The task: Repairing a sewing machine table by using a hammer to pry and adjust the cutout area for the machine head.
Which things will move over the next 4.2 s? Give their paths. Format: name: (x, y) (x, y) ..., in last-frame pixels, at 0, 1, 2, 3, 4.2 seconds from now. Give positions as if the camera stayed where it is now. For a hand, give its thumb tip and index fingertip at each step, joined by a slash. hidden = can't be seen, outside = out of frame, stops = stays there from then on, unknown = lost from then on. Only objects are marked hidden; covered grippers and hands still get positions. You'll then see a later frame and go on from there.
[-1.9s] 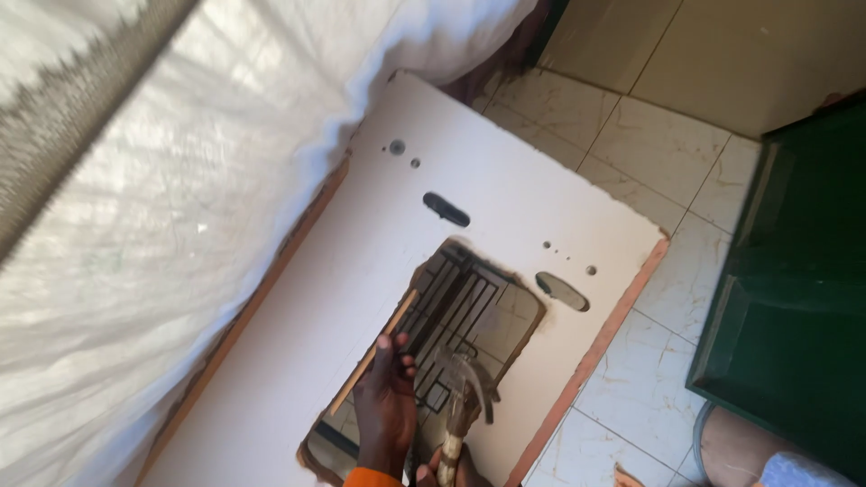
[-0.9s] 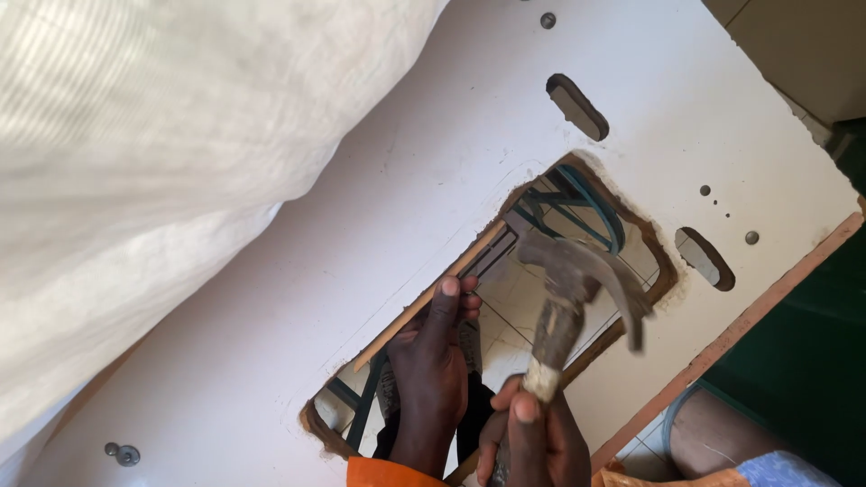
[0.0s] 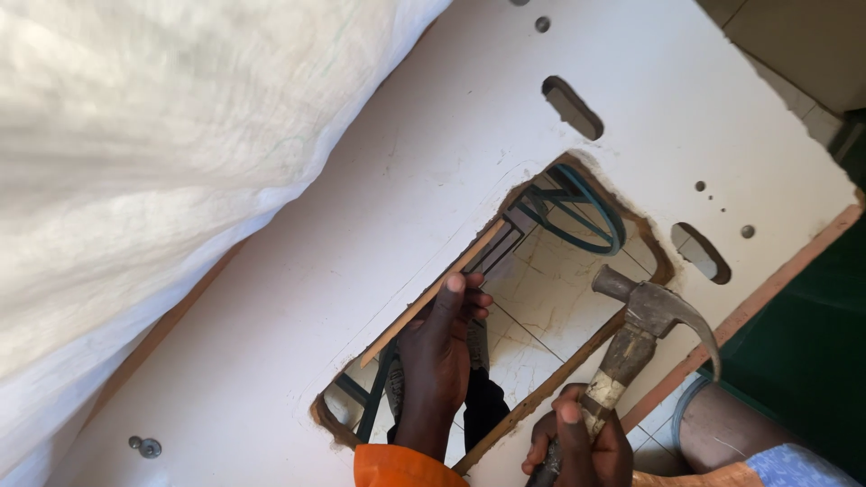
claw hammer with taped handle: (609, 383) (593, 410) (592, 418) (544, 389) (508, 354)
left hand: (456, 281)/(472, 277) (480, 307)/(493, 296) (447, 285)/(445, 280) (440, 285)/(446, 295) (444, 287)/(461, 296)
right hand: (565, 396)/(553, 400) (548, 428)/(542, 420) (550, 430)/(543, 418) (524, 415)/(489, 436) (457, 403)/(459, 389)

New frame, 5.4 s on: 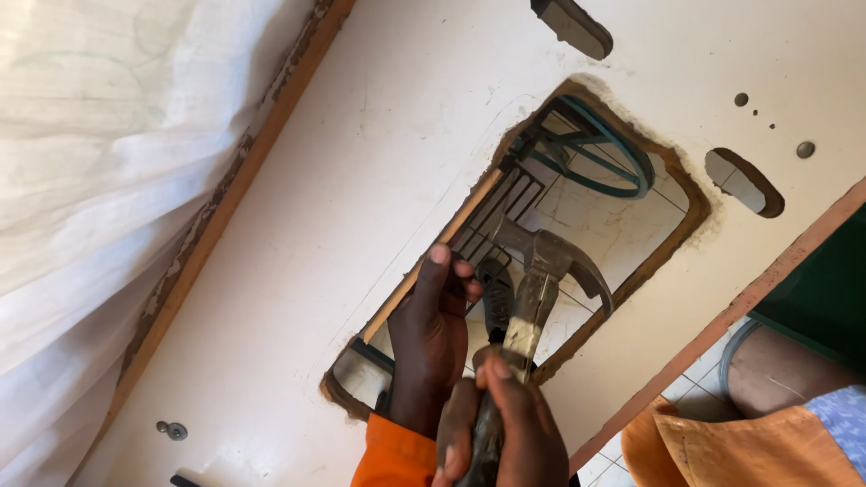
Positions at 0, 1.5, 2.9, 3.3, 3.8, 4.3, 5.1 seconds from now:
claw hammer with taped handle: (522, 335) (530, 373) (521, 425) (526, 423) (525, 422) (527, 423) (473, 459)
left hand: (441, 252)/(457, 258) (383, 323)/(403, 314) outside outside outside outside unknown
right hand: (446, 424)/(489, 358) (503, 398)/(485, 405) (492, 436)/(487, 449) (495, 434)/(494, 445) (496, 438)/(493, 445) (497, 439)/(492, 444) (444, 463)/(432, 451)

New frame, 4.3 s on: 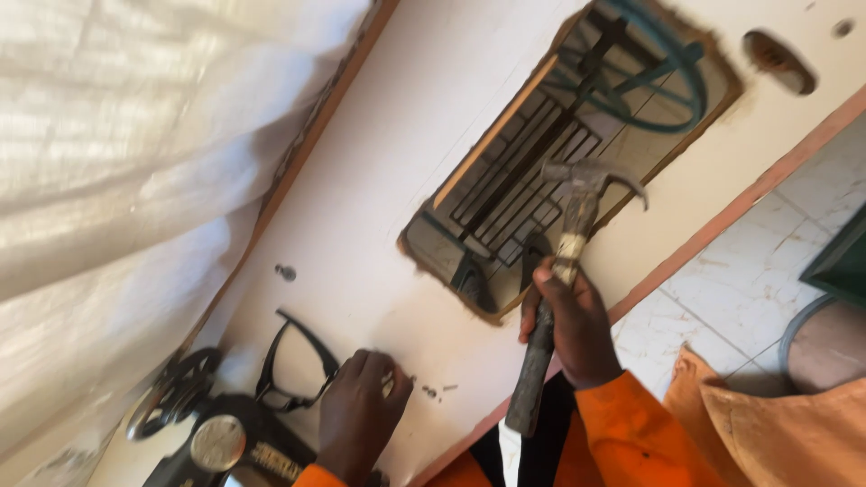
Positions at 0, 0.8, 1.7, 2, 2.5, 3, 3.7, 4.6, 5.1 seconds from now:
claw hammer with taped handle: (566, 260) (518, 308) (563, 265) (556, 242) (493, 213) (483, 207) (493, 287) (478, 292) (473, 289)
small metal nail: hidden hidden (530, 281) (518, 217) (496, 97) (483, 133) (490, 186) (491, 184) hidden
right hand: (540, 270)/(536, 279) (495, 306)/(485, 303) (521, 297)/(531, 295) (513, 264)/(523, 268) (467, 200)/(462, 195) (450, 189)/(450, 192) (467, 278)/(451, 299) (449, 291)/(436, 310) (446, 287)/(430, 302)

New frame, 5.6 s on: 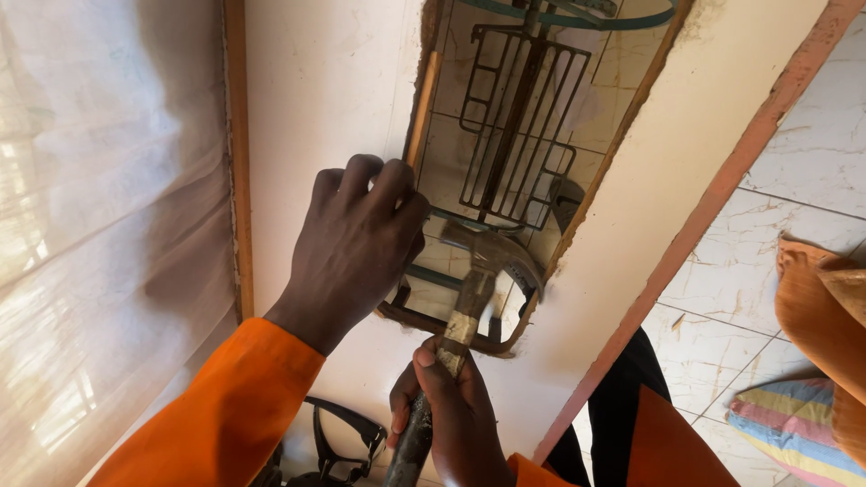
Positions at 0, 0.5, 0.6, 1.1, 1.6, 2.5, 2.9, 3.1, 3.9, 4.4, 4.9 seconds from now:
left hand: (410, 224)/(412, 211) (407, 224)/(418, 209) (406, 222)/(419, 208) (414, 221)/(417, 206) (417, 234)/(422, 206) (400, 209)/(418, 219) (414, 203)/(410, 223) (414, 202)/(411, 222) (423, 204)/(410, 226) (413, 212)/(420, 217) (421, 233)/(409, 184)
right hand: (422, 350)/(412, 369) (417, 356)/(417, 378) (428, 359)/(425, 380) (421, 358)/(413, 374) (412, 367)/(412, 385) (425, 360)/(427, 377) (426, 362)/(431, 382) (427, 363)/(431, 383) (430, 367)/(432, 380) stops

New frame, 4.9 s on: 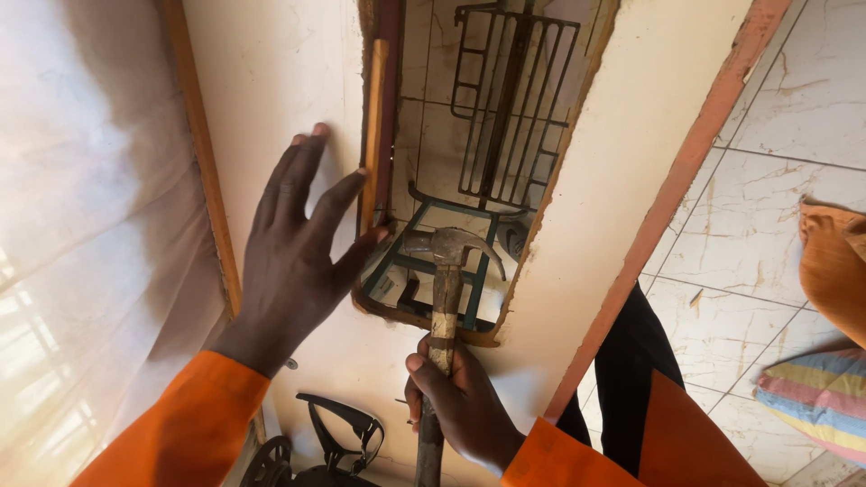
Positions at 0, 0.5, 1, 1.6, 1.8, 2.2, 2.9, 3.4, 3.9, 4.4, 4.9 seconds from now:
claw hammer with taped handle: (442, 335) (448, 329) (438, 324) (444, 335) (432, 331) (431, 329) (447, 338) (428, 328) (434, 342) (442, 339) (405, 323)
left hand: (384, 227)/(362, 179) (386, 217)/(382, 210) (379, 215)/(378, 216) (381, 213)/(380, 211) (378, 210)/(381, 211) (380, 212)/(383, 207) (379, 211)/(381, 203) (378, 211)/(381, 207) (375, 232)/(309, 179) (367, 242)/(316, 200) (364, 244)/(313, 203)
right hand: (412, 359)/(416, 372) (419, 340)/(420, 356) (407, 344)/(403, 363) (392, 356)/(393, 374) (392, 356)/(393, 370) (385, 356)/(386, 374) (396, 359)/(400, 373) (382, 357)/(383, 373) (389, 371)/(396, 388) (383, 355)/(392, 373) (367, 347)/(365, 363)

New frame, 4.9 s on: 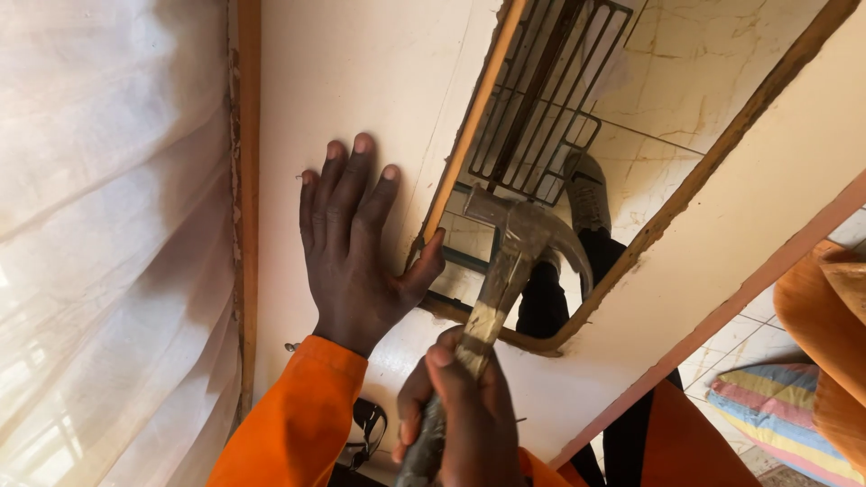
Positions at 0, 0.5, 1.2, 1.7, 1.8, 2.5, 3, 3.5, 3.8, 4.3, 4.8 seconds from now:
claw hammer with taped handle: (482, 327) (493, 331) (489, 328) (474, 326) (477, 329) (560, 362) (580, 370) (596, 364) (613, 369) (614, 365) (606, 371)
small metal nail: hidden hidden hidden hidden hidden (441, 422) (441, 422) (441, 422) (441, 422) (444, 427) (437, 341)
left hand: (438, 228)/(394, 172) (440, 225)/(397, 169) (441, 225)/(399, 169) (443, 222)/(400, 168) (443, 224)/(401, 169) (473, 192)/(415, 171) (484, 149)/(408, 119) (402, 366)/(397, 359) (425, 447)/(426, 438) (439, 433)/(440, 438) (440, 353)/(437, 355)
right hand: (437, 353)/(430, 369) (444, 350)/(439, 372) (443, 354)/(445, 371) (437, 356)/(435, 373) (426, 364)/(425, 378) (518, 400)/(519, 409) (548, 401)/(559, 410) (557, 399)/(562, 395) (567, 397)/(573, 395) (564, 390)/(571, 389) (564, 393)/(568, 391)

